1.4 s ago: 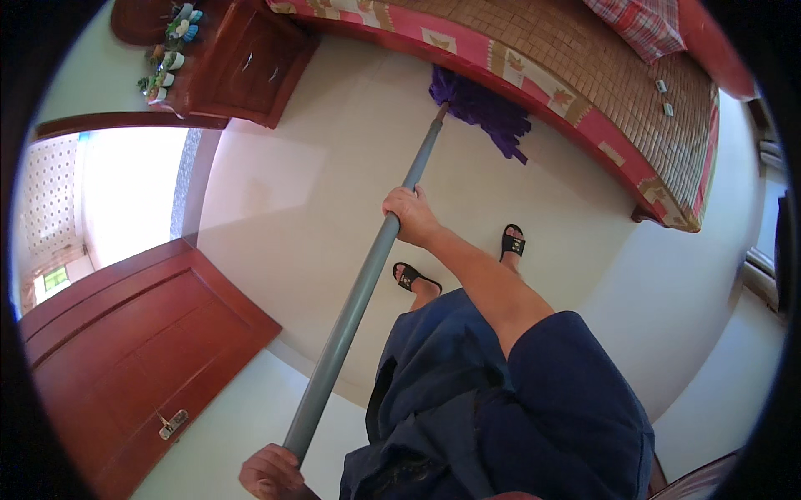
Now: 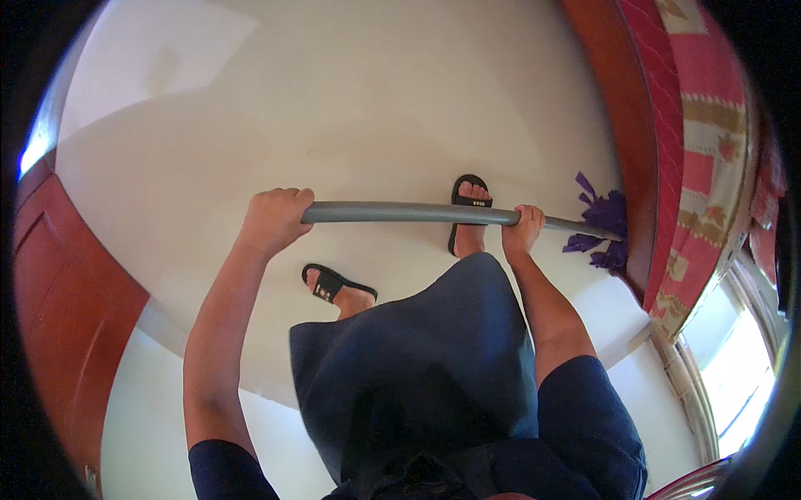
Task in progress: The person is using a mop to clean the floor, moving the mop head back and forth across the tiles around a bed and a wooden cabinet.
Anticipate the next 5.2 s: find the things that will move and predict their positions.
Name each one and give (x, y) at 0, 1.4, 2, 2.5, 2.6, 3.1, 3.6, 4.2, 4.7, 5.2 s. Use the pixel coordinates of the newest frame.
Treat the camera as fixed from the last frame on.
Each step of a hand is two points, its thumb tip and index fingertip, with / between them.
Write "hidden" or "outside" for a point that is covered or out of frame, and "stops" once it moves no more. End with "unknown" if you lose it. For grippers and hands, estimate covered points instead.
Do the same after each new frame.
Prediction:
purple mop with gray handle: (482, 216) (258, 169) (194, 395) (299, 485) (46, 218) hidden hidden (627, 496) outside hidden
left hand: (302, 219)/(299, 208) (339, 455)/(328, 457) outside outside outside unknown
right hand: (512, 216)/(516, 209) (263, 258)/(251, 256) (252, 421)/(234, 418) (320, 368)/(269, 342) (272, 261)/(222, 200) unknown

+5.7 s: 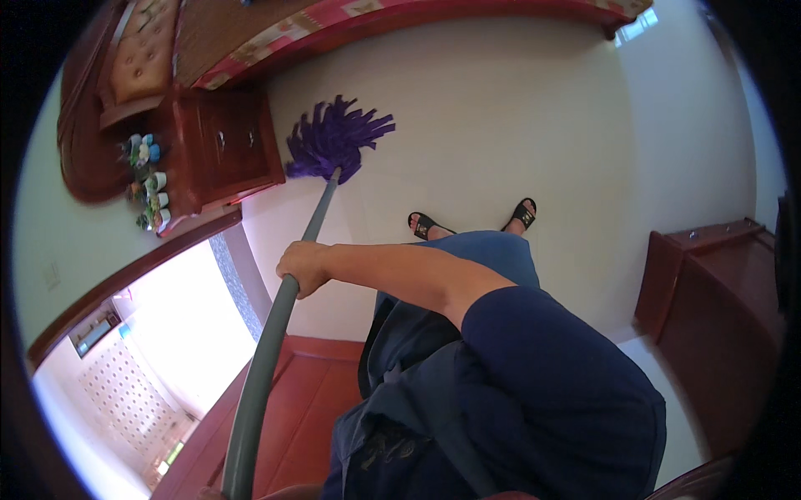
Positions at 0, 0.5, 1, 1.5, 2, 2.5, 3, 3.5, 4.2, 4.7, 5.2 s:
purple mop with gray handle: (310, 235) (560, 167) (673, 214) (640, 260) (521, 227) (513, 233) (517, 240) (510, 250) (494, 245) (484, 237) (471, 232)
right hand: (299, 290)/(294, 283) (476, 196)/(476, 180) (623, 189)/(628, 189) (552, 206)/(565, 202) (550, 211)/(541, 196) (516, 220)/(510, 207) (507, 229)/(501, 217) (498, 237)/(493, 226) (484, 242)/(479, 231) (472, 238)/(468, 228) (464, 236)/(459, 227)

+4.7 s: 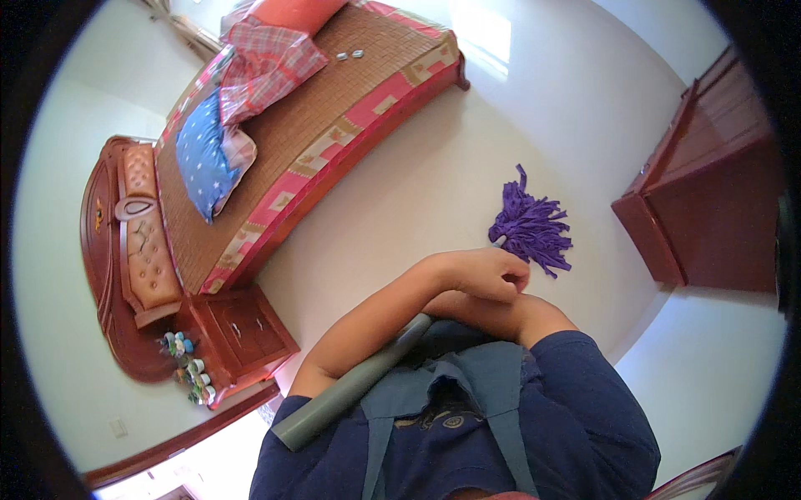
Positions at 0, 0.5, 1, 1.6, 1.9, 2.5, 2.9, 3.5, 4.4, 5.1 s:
purple mop with gray handle: (419, 325) (408, 326) (413, 326) (436, 304) (463, 287) (507, 254) (597, 223) (669, 278) (664, 284) (653, 355)
left hand: (509, 296)/(513, 293) (526, 294)/(524, 296) (531, 301)/(530, 299) (292, 414)/(340, 397) (266, 449)/(291, 439) (283, 425)/(301, 417) (624, 276)/(588, 299) (706, 242)/(687, 254) (701, 234)/(677, 208) (745, 260)/(736, 253)
right hand: (407, 330)/(406, 325) (402, 332)/(400, 327) (398, 335)/(397, 332) (414, 289)/(413, 287) (449, 291)/(448, 280) (444, 267)/(448, 267) (527, 224)/(530, 224) (628, 267)/(632, 268) (628, 256)/(631, 257) (618, 329)/(625, 333)

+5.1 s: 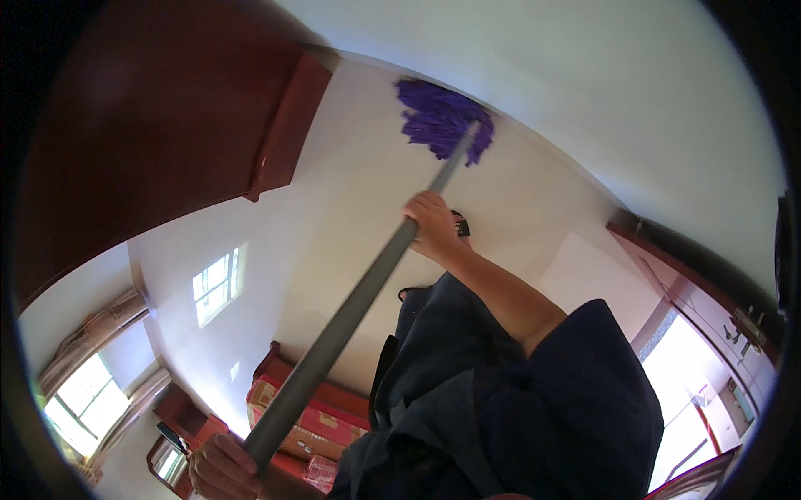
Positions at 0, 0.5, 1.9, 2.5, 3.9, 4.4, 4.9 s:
purple mop with gray handle: (413, 222) (508, 305) (417, 401) (520, 380) (467, 403) (369, 425) (314, 434)
left hand: outside/(244, 498) (401, 412)/(403, 409) outside outside outside outside outside
right hand: (409, 226)/(408, 216) (531, 277)/(534, 274) (413, 345)/(413, 343) (534, 313)/(540, 309) (497, 337)/(500, 334) (401, 341)/(402, 338) (321, 390)/(318, 390)

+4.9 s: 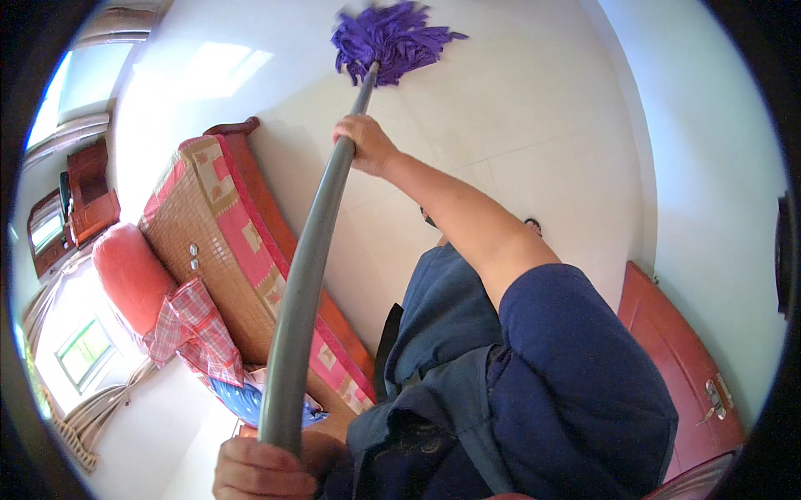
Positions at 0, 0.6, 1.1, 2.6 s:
purple mop with gray handle: (343, 150) (620, 292) (609, 309) (585, 346)
left hand: outside outside (533, 499)/(524, 487) outside
right hand: (340, 147)/(339, 142) (546, 257)/(553, 247) (590, 252)/(596, 250) (536, 291)/(536, 289)

